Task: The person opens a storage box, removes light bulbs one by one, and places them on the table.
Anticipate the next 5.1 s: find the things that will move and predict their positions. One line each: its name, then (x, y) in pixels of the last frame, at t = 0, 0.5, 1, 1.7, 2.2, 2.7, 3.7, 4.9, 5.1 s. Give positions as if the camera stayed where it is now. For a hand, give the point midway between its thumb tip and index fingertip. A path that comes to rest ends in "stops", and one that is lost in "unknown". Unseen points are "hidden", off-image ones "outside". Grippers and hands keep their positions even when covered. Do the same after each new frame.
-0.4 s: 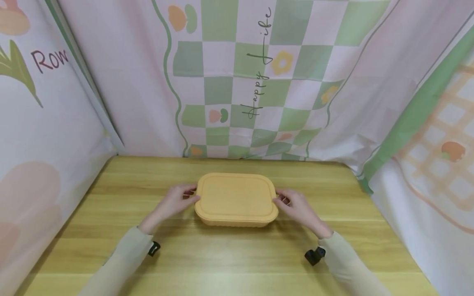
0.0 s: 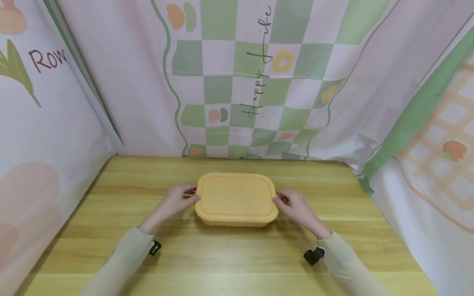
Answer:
yellow plastic box lid: (236, 196) (236, 195) (236, 195) (236, 194) (235, 191) (226, 195) (192, 208) (144, 222) (143, 224)
left hand: (210, 191) (210, 192) (211, 191) (209, 190) (206, 188) (197, 189) (163, 200) (113, 212) (111, 214)
right hand: (283, 195) (284, 195) (285, 194) (285, 193) (284, 191) (277, 196) (245, 215) (202, 226) (200, 228)

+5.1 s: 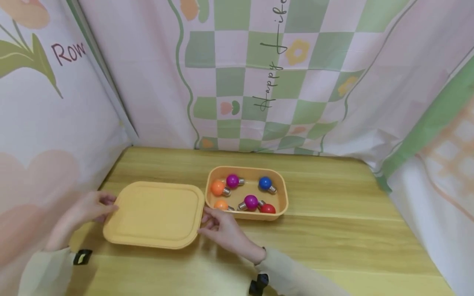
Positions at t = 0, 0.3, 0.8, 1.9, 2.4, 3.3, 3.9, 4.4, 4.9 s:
left hand: (127, 203) (126, 205) (130, 208) (132, 210) (131, 211) (131, 212) (157, 189) (195, 183) (217, 184)
right hand: (210, 220) (209, 222) (207, 225) (204, 227) (203, 227) (204, 230) (214, 227) (241, 205) (263, 191)

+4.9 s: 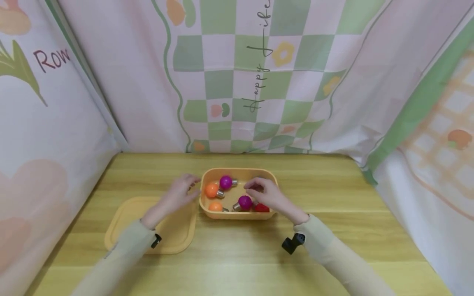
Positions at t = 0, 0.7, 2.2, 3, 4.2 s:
purple light bulb: (244, 202) (244, 202) (243, 201) (254, 191) (291, 181)
right hand: (256, 190) (259, 195) (252, 202) (262, 191) (300, 182)

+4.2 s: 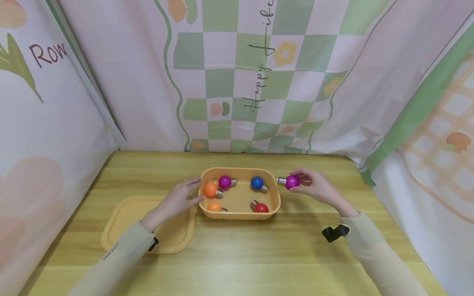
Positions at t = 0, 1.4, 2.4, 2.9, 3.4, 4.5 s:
purple light bulb: (291, 182) (304, 186) (303, 185) (303, 184) (303, 181) (302, 180)
right hand: (300, 182) (314, 185) (313, 183) (315, 183) (315, 180) (298, 178)

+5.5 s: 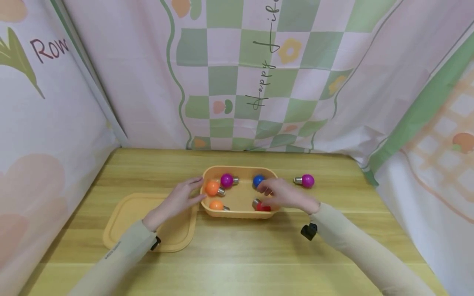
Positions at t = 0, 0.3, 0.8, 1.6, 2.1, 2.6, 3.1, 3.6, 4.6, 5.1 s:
red light bulb: (263, 207) (263, 207) (259, 206) (257, 204) (257, 202) (268, 188) (292, 175) (304, 185) (308, 192) (307, 191)
right hand: (268, 197) (268, 202) (265, 204) (264, 205) (265, 203) (276, 187) (300, 176) (312, 187) (315, 193) (316, 191)

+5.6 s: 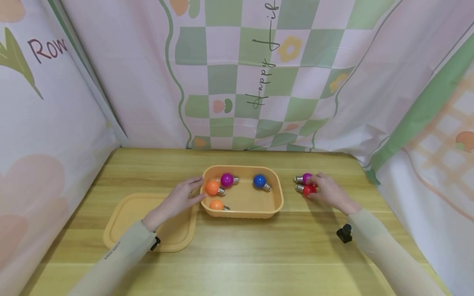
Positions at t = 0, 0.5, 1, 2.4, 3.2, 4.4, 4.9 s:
right hand: (318, 191) (318, 191) (318, 191) (286, 178) (271, 179) (267, 184) (266, 186)

